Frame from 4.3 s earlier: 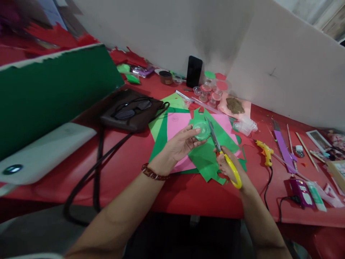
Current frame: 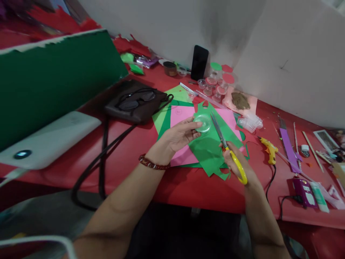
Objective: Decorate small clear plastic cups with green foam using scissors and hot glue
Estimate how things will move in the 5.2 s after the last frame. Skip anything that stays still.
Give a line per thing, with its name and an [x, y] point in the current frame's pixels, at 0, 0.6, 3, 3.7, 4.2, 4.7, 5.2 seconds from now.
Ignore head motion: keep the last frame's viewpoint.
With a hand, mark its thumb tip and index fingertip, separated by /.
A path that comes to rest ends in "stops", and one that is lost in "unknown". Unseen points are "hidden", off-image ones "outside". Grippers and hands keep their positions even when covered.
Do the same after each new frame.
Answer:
left hand: [203, 125]/[198, 121] [207, 126]/[202, 123] [207, 129]/[203, 126] [207, 126]/[203, 124] [206, 125]/[199, 123] [203, 124]/[199, 120] [205, 125]/[201, 122]

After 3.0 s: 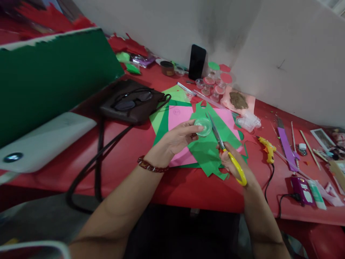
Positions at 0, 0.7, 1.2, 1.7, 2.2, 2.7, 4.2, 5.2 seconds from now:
left hand: [205, 129]/[201, 126] [206, 126]/[201, 124] [204, 126]/[197, 123] [201, 124]/[197, 120] [203, 125]/[200, 122] [204, 127]/[200, 126] [204, 130]/[201, 127] [203, 126]/[200, 122]

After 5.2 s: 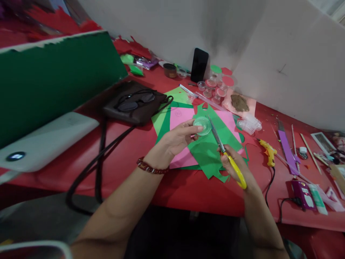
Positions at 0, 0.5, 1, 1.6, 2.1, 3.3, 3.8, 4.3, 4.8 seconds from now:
yellow-handled scissors: [224, 152] [224, 151] [224, 149] [223, 148] [223, 150] [224, 152] [233, 145] [226, 148] [223, 150]
left hand: [205, 128]/[202, 124] [207, 127]/[201, 125] [204, 129]/[200, 122] [200, 131]/[196, 120] [201, 132]/[199, 119] [194, 132]/[193, 123] [195, 127]/[191, 119] [198, 125]/[197, 117] [198, 132]/[198, 117]

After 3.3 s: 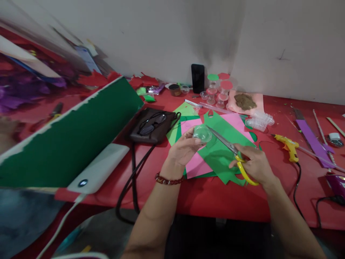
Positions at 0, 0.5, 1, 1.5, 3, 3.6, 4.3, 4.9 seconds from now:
yellow-handled scissors: [236, 154] [244, 145] [237, 149] [234, 153] [236, 154] [238, 153] [236, 150] [235, 152]
left hand: [201, 141]/[199, 132] [201, 136]/[197, 129] [204, 134]/[202, 126] [204, 140]/[202, 127] [203, 142]/[201, 127] [202, 139]/[200, 127] [203, 134]/[198, 127] [206, 139]/[202, 127]
right hand: [232, 157]/[229, 149] [233, 150]/[238, 141] [229, 153]/[233, 143] [227, 157]/[229, 146] [230, 157]/[230, 148] [233, 155]/[232, 146] [229, 154]/[233, 143] [227, 156]/[231, 146]

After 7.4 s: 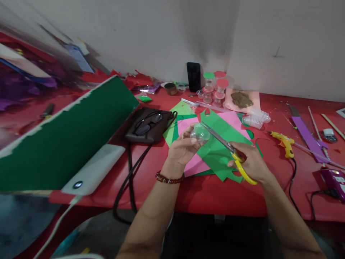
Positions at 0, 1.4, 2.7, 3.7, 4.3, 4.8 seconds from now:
yellow-handled scissors: [233, 153] [232, 150] [237, 147] [231, 151] [235, 148] [229, 150]
left hand: [197, 140]/[194, 126] [197, 141]/[194, 128] [196, 128]/[196, 123] [198, 134]/[195, 126] [195, 129]/[194, 120] [197, 131]/[195, 123]
right hand: [224, 160]/[225, 147] [225, 156]/[228, 144] [227, 151]/[233, 140] [225, 154]/[225, 144] [227, 151]/[230, 141] [219, 156]/[227, 144]

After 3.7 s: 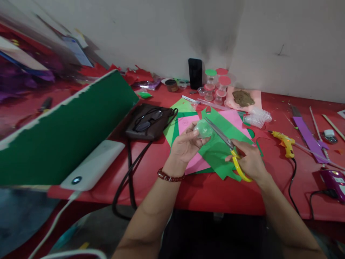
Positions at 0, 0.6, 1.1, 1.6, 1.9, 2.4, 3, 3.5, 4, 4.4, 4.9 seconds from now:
yellow-handled scissors: [232, 150] [236, 147] [230, 149] [230, 150] [232, 149] [237, 146] stops
clear plastic cup with green foam disc: [203, 129] [202, 127] [203, 128] [204, 129] [203, 130] [208, 132] [225, 143] [226, 142] [224, 140] [226, 142] [227, 144]
left hand: [200, 132]/[197, 124] [196, 127]/[195, 117] [198, 129]/[196, 121] [200, 131]/[198, 122] [199, 132]/[196, 122] [203, 125]/[204, 124] [224, 150]/[221, 136] [227, 150]/[223, 137] [227, 148]/[225, 130] [223, 139]/[226, 144] [224, 139]/[226, 142]
right hand: [226, 152]/[226, 143] [228, 150]/[231, 140] [220, 154]/[227, 143] [222, 154]/[227, 144] [226, 152]/[228, 144] [236, 149]/[238, 141] [225, 150]/[224, 137] [225, 147]/[224, 142] [231, 147]/[229, 136] [231, 143]/[226, 136] [231, 142]/[224, 142]

